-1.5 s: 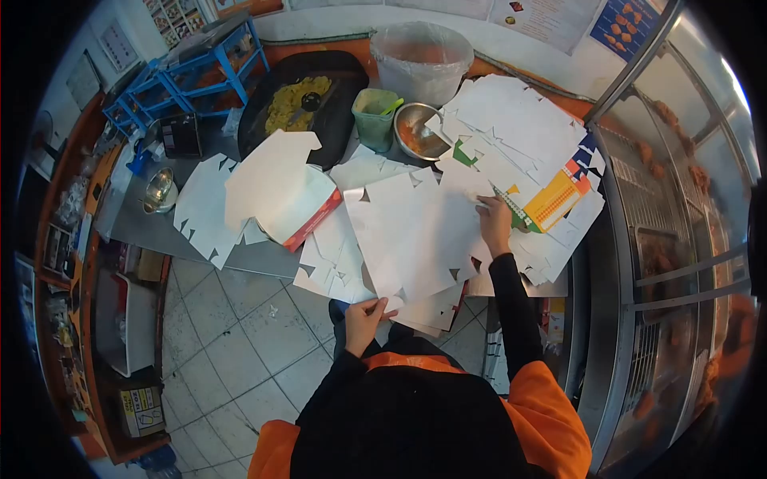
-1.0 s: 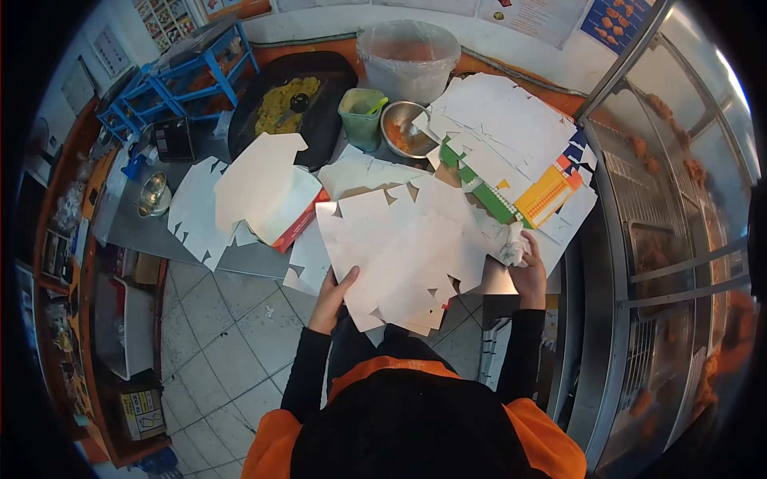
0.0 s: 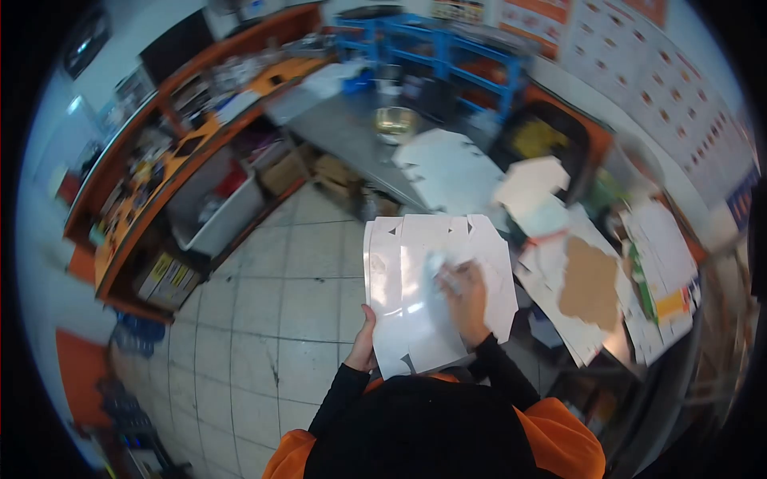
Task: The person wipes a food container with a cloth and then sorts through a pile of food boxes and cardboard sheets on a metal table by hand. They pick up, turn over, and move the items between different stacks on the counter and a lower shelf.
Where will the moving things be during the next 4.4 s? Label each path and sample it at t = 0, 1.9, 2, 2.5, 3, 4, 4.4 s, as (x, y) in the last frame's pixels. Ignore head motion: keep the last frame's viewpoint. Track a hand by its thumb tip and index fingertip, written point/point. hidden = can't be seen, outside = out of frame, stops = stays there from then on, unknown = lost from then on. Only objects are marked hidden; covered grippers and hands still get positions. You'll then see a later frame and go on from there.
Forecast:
stack of glossy white flat food boxes: (434, 287) (294, 107) stops
crumpled white cloth: (441, 271) (263, 114) (262, 116) (269, 103) (290, 94) (298, 89) (317, 87)
left hand: (362, 303)/(399, 303) (270, 125)/(276, 122) (269, 128)/(275, 124) (269, 127)/(274, 124) (267, 120)/(268, 122) (271, 117)/(272, 106) (272, 120)/(272, 107)
right hand: (439, 284)/(440, 268) (272, 110)/(269, 107) (267, 113)/(264, 112) (271, 106)/(270, 105) (292, 97)/(291, 91) (298, 94)/(297, 91) (312, 92)/(313, 91)

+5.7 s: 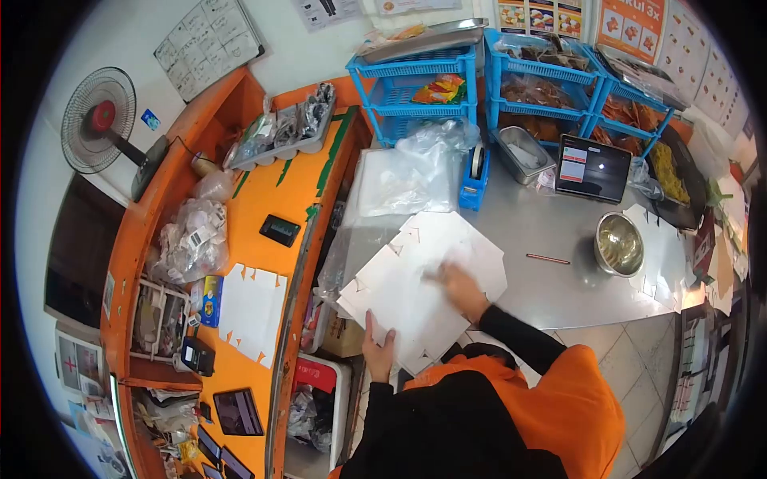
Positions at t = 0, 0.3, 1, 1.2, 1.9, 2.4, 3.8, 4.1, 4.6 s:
stack of glossy white flat food boxes: (419, 285) (421, 286) (424, 292) (422, 292) (429, 294) (423, 276) (419, 301) stops
crumpled white cloth: (434, 275) (452, 267) (530, 266) (533, 320) (481, 422) (494, 409) (481, 229) (432, 253) (407, 238)
left hand: (393, 333)/(370, 310) (393, 334)/(368, 310) (382, 343)/(349, 323) (393, 331)/(368, 310) (396, 314)/(382, 300) (372, 297)/(364, 289) (380, 309)/(378, 304) stops
right hand: (450, 276)/(436, 267) (469, 269)/(465, 254) (535, 273)/(525, 264) (543, 323)/(534, 309) (485, 418)/(483, 411) (499, 403)/(505, 396) (481, 236)/(476, 227) (443, 269)/(426, 263) (409, 254)/(395, 245)

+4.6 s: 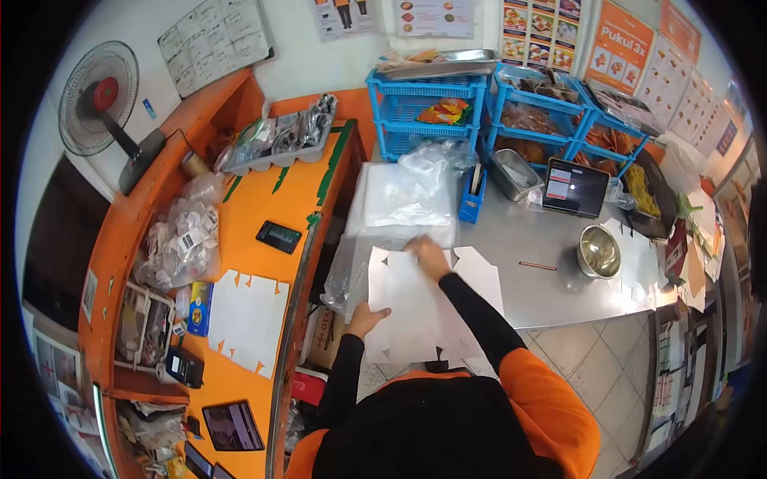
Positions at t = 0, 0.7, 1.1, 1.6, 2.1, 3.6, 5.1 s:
stack of glossy white flat food boxes: (429, 304) (419, 287) (415, 243) (413, 261) (417, 277) (415, 276) (241, 325)
crumpled white cloth: (413, 247) (456, 279) (398, 314) (411, 323) (441, 326) (494, 248) (505, 231)
left hand: (387, 311)/(384, 305) (379, 305)/(377, 296) (390, 292)/(399, 293) (395, 299)/(405, 301) (402, 314)/(403, 313) (401, 316)/(401, 315) (242, 356)/(242, 353)
right hand: (415, 262)/(402, 254) (450, 282)/(451, 269) (399, 327)/(395, 309) (433, 336)/(423, 326) (448, 335)/(437, 323) (493, 254)/(486, 245) (278, 293)/(281, 279)

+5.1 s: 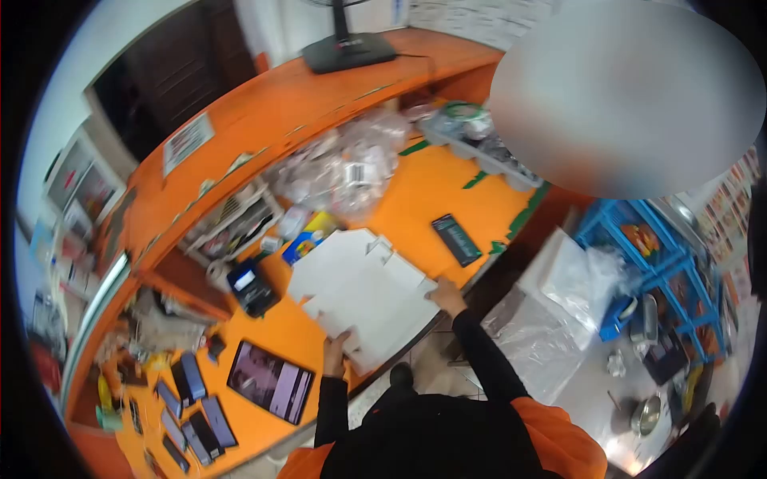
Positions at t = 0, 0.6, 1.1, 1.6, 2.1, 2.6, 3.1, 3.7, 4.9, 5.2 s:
stack of glossy white flat food boxes: (366, 299) (405, 299) (591, 388) (658, 380) (651, 399) (657, 426) (652, 438) (637, 441) (661, 449) (667, 453)
white flat food box: (330, 269) (434, 335) (520, 379) (579, 356) (565, 367) (595, 417) hidden hidden hidden hidden
white flat food box with green and yellow underside: (653, 436) (653, 436) (653, 436) (651, 439) (665, 437) hidden (677, 439) (638, 442) (660, 445) (666, 449)
left hand: (350, 334)/(345, 326) (406, 341)/(398, 323) (543, 441)/(550, 421) (627, 452)/(623, 442) (641, 451)/(635, 442) (648, 470)/(644, 464) (651, 472)/(646, 467) (631, 470)/(632, 458) (656, 477)/(655, 478) unknown
right hand: (426, 295)/(435, 282) (451, 323)/(462, 305) (585, 471)/(596, 464) (636, 475)/(642, 476) (659, 463)/(662, 463) unknown

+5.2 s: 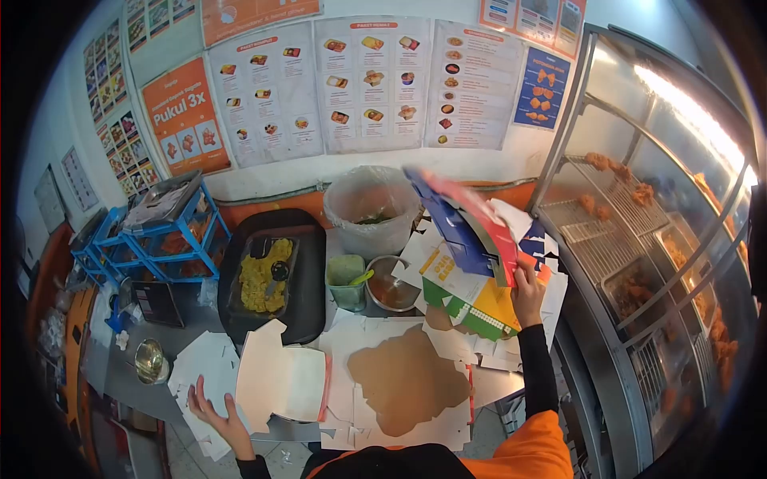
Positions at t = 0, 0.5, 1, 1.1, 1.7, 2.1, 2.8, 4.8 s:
stack of flat boxes with blue and red print: (467, 228) (495, 228) (474, 255) stops
green and yellow printed flat box: (477, 293) (477, 293) (498, 308) (500, 309) (507, 304) (564, 261) outside hidden
left hand: (225, 398)/(199, 383) (298, 381)/(290, 361) (280, 407)/(272, 387) (263, 409)/(252, 390) (235, 432)/(221, 420) (214, 461)/(199, 451) outside outside
right hand: (520, 275)/(519, 270) (515, 283)/(524, 279) (520, 286)/(539, 290) (527, 299)/(542, 304) (523, 302)/(529, 305) (595, 241)/(595, 236) outside outside

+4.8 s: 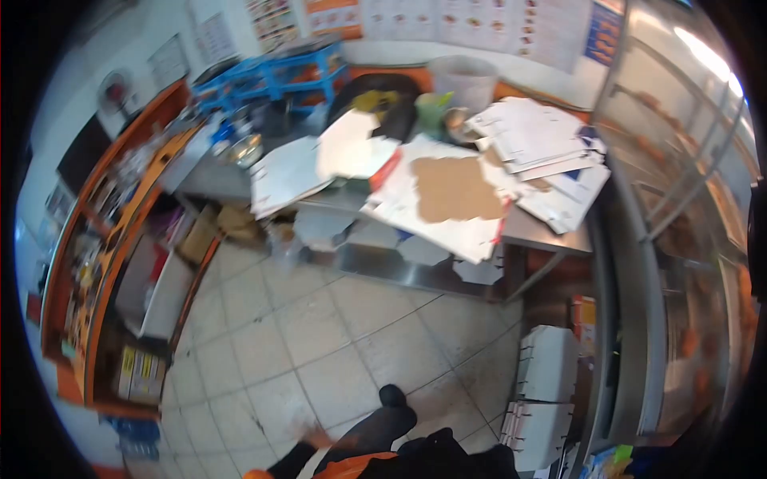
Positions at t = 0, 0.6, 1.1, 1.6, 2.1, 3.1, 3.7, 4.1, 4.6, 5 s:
stack of flat boxes with blue and red print: (530, 134) (530, 134) (546, 122) (546, 106) (571, 110) (531, 95) stops
bundle of flat boxes with green, yellow and red print: (566, 198) (566, 198) (566, 126) (579, 144) (633, 99) (652, 56) (605, 93) (628, 94) (562, 84) (461, 102)
white die-cut cardboard sheet: hidden hidden hidden hidden hidden (577, 11) (526, 2) (538, 75) (532, 71) (525, 68)
left hand: (345, 429)/(331, 415) (515, 198)/(516, 189) (556, 116)/(558, 102) (552, 91)/(550, 86) (571, 110)/(567, 107) (563, 69)/(560, 82) (491, 33)/(494, 40) (511, 86)/(506, 93) (488, 63)/(499, 78) (423, 71)/(435, 73)
right hand: (483, 438)/(482, 439) (591, 212)/(592, 215) (576, 106)/(580, 111) (588, 135)/(593, 128) (649, 112)/(655, 101) (682, 105)/(699, 117) (631, 127)/(647, 134) (643, 142)/(647, 140) (598, 123)/(602, 119) (511, 119)/(511, 111)

